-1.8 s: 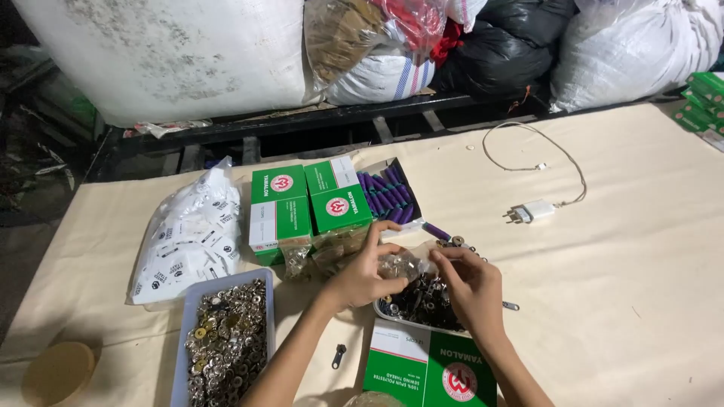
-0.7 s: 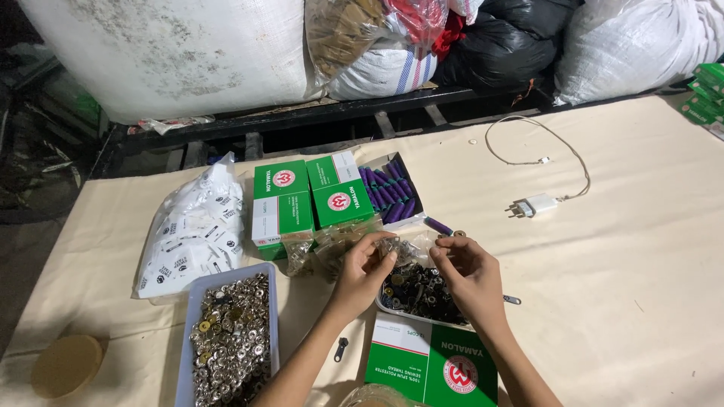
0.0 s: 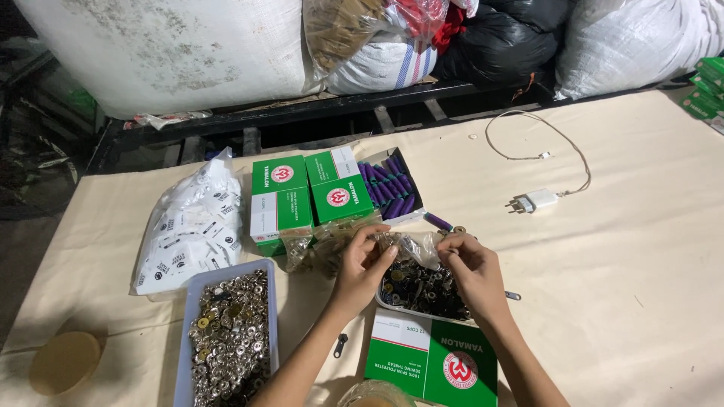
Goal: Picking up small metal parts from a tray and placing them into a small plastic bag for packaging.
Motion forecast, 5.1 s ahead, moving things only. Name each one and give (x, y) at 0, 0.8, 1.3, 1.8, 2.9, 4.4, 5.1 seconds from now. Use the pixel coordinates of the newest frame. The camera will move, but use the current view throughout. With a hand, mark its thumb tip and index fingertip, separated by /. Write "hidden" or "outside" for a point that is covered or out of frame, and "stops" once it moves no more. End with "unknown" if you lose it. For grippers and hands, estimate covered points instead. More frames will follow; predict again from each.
small clear plastic bag of metal parts: (407, 246) (405, 251) (405, 254) (408, 260) (408, 252) (424, 202) (432, 211)
left hand: (395, 251)/(392, 231) (397, 251)/(394, 239) (398, 250)/(393, 246) (407, 260)/(407, 255) (413, 248)/(404, 232) (428, 200)/(426, 190) (441, 214)/(427, 210)
right hand: (441, 253)/(435, 249) (434, 259)/(411, 251) (426, 260)/(414, 255) (420, 260)/(413, 251) (420, 260)/(418, 249) (458, 203)/(438, 199) (454, 213)/(449, 216)

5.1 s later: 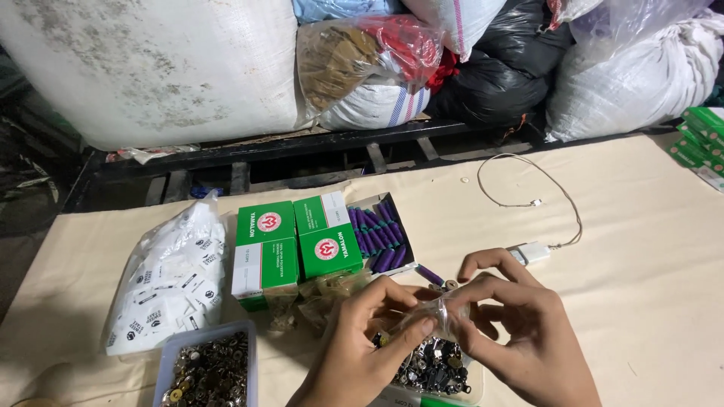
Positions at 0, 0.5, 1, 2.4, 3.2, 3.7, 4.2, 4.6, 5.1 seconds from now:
small clear plastic bag of metal parts: (425, 315) (439, 320) (376, 327) (373, 369) (370, 364) (369, 356) (377, 354) (397, 329) (377, 343)
silver metal zipper slider: hidden hidden (436, 296) (422, 352) (423, 357) (418, 342) (417, 336) (479, 294) (476, 284)
left hand: (435, 324)/(419, 315) (431, 329)/(433, 274) (433, 340)/(405, 300) (407, 334)/(442, 348) (410, 348)/(432, 345) (410, 323)/(415, 334) (406, 309)/(420, 326) (381, 309)/(394, 285) (377, 295)/(387, 306)
right hand: (448, 318)/(442, 320) (471, 299)/(471, 298) (451, 305)/(439, 285) (437, 382)/(436, 369) (428, 388)/(429, 357) (428, 359)/(413, 356) (438, 351)/(428, 353) (500, 303)/(498, 309) (493, 283)/(481, 274)

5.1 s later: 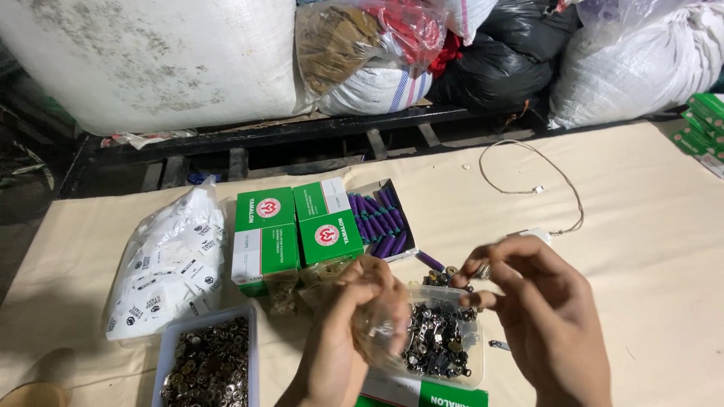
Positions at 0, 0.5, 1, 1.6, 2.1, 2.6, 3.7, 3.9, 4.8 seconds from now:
small clear plastic bag of metal parts: (380, 328) hidden hidden (392, 298) (379, 366) (385, 347) hidden hidden hidden
silver metal zipper slider: (481, 270) hidden hidden hidden (435, 311) (457, 356) (418, 368) (420, 375) (401, 302)
left hand: (381, 281)/(390, 292) (392, 327)/(396, 306) (403, 335)/(395, 311) (413, 302)/(419, 280) (425, 312)/(438, 311) (450, 360)/(445, 363) (417, 327)/(423, 352) (423, 329)/(434, 368) (406, 284)/(408, 304)
right hand: (498, 269)/(485, 260) (416, 336)/(414, 318) (423, 336)/(424, 338) (422, 293)/(420, 298) (451, 301)/(449, 315) (468, 325)/(486, 350) (410, 401)/outside outside (419, 297)/(405, 307)

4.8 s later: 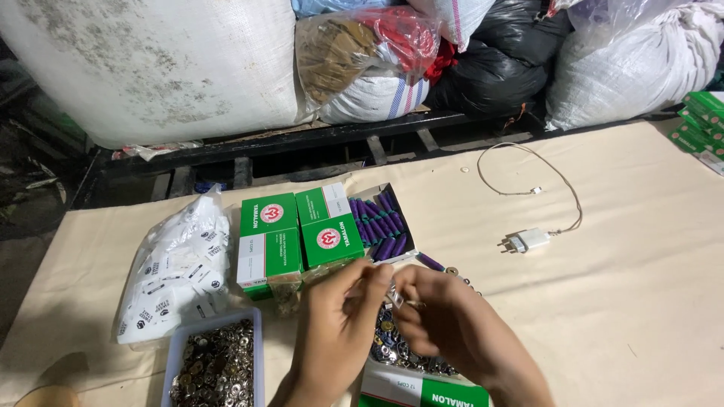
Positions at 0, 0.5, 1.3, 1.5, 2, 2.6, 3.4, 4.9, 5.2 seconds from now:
small clear plastic bag of metal parts: hidden (395, 276) (392, 321) (396, 322) (403, 307) (395, 313) (398, 314) (407, 328) (409, 329)
silver metal zipper slider: (395, 296) (442, 266) (446, 293) (441, 294) hidden hidden hidden (442, 301) hidden
left hand: (398, 277)/(401, 297) (413, 283)/(405, 282) (417, 329)/(418, 295) (411, 326)/(407, 294) (407, 314)/(402, 305) (391, 309)/(408, 289) (402, 310)/(407, 304) (430, 349)/(422, 307) (428, 347)/(421, 323)
right hand: (413, 292)/(400, 302) (448, 235)/(434, 229) (453, 274)/(446, 263) (450, 281)/(442, 272) (445, 311)/(431, 300) (410, 306)/(404, 300) (414, 303)/(404, 296) (444, 311)/(434, 278) (432, 310)/(418, 281)

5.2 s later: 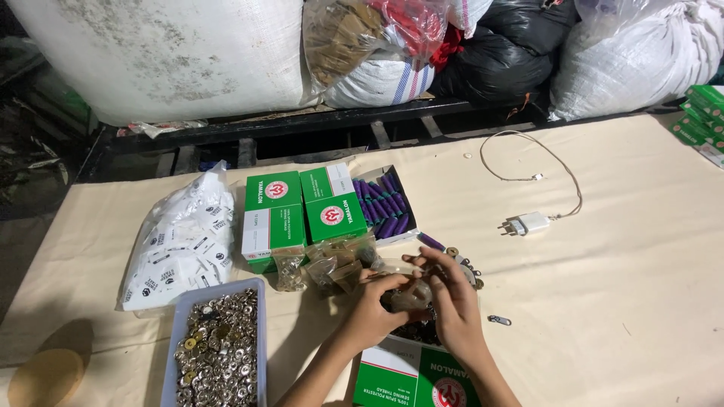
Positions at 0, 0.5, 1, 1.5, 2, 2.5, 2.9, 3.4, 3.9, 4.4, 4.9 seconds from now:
small clear plastic bag of metal parts: (411, 296) (409, 295) (402, 289) (364, 265) (353, 264) (361, 265) (371, 265) stops
left hand: (429, 313)/(422, 291) (425, 302)/(419, 287) (424, 297)/(412, 278) (384, 265)/(381, 251) (372, 262)/(355, 246) (383, 263)/(367, 242) (387, 264)/(376, 247) (386, 264)/(376, 247) (385, 263)/(377, 245) (382, 257)/(373, 238) (383, 259)/(373, 239)
right hand: (434, 277)/(421, 250) (433, 280)/(413, 266) (437, 292)/(420, 275) (421, 303)/(415, 288) (423, 282)/(418, 271) (418, 282)/(413, 276) (407, 293)/(405, 286) (400, 307)/(404, 299) (402, 303)/(408, 297) (410, 294)/(409, 279) (409, 295)/(408, 281)

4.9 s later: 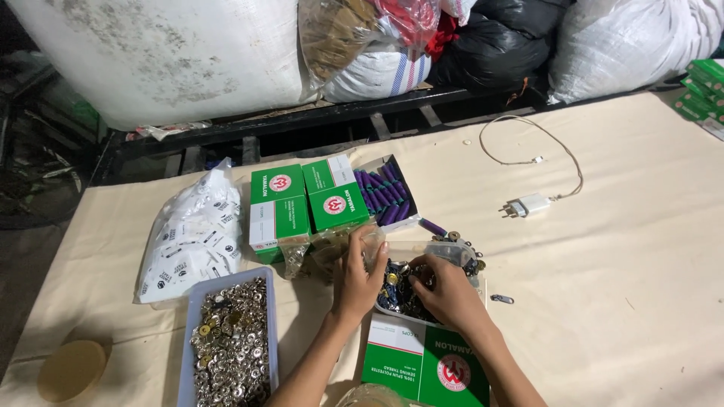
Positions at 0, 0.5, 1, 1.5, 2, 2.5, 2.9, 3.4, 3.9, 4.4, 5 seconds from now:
small clear plastic bag of metal parts: (372, 248) (370, 248) (366, 251) (366, 248) (367, 253) (366, 245) (362, 245) (361, 253) (365, 254) (370, 256) (361, 256)
left hand: (384, 243)/(374, 225) (386, 244)/(373, 225) (378, 242)/(380, 240) (373, 240)/(372, 234) (378, 246)/(366, 236) (369, 246)/(370, 228) (372, 244)/(373, 225) (355, 234)/(368, 233) (359, 240)/(376, 233) (366, 244)/(380, 228) (349, 235)/(369, 223)
right hand: (411, 278)/(411, 265) (411, 279)/(408, 264) (400, 298)/(404, 276) (408, 281)/(406, 271) (414, 271)/(416, 265) (415, 271)/(417, 271) (424, 270)/(418, 262) (434, 270)/(426, 260) (461, 318)/(437, 287) (427, 306)/(426, 282) (423, 299)/(428, 286)

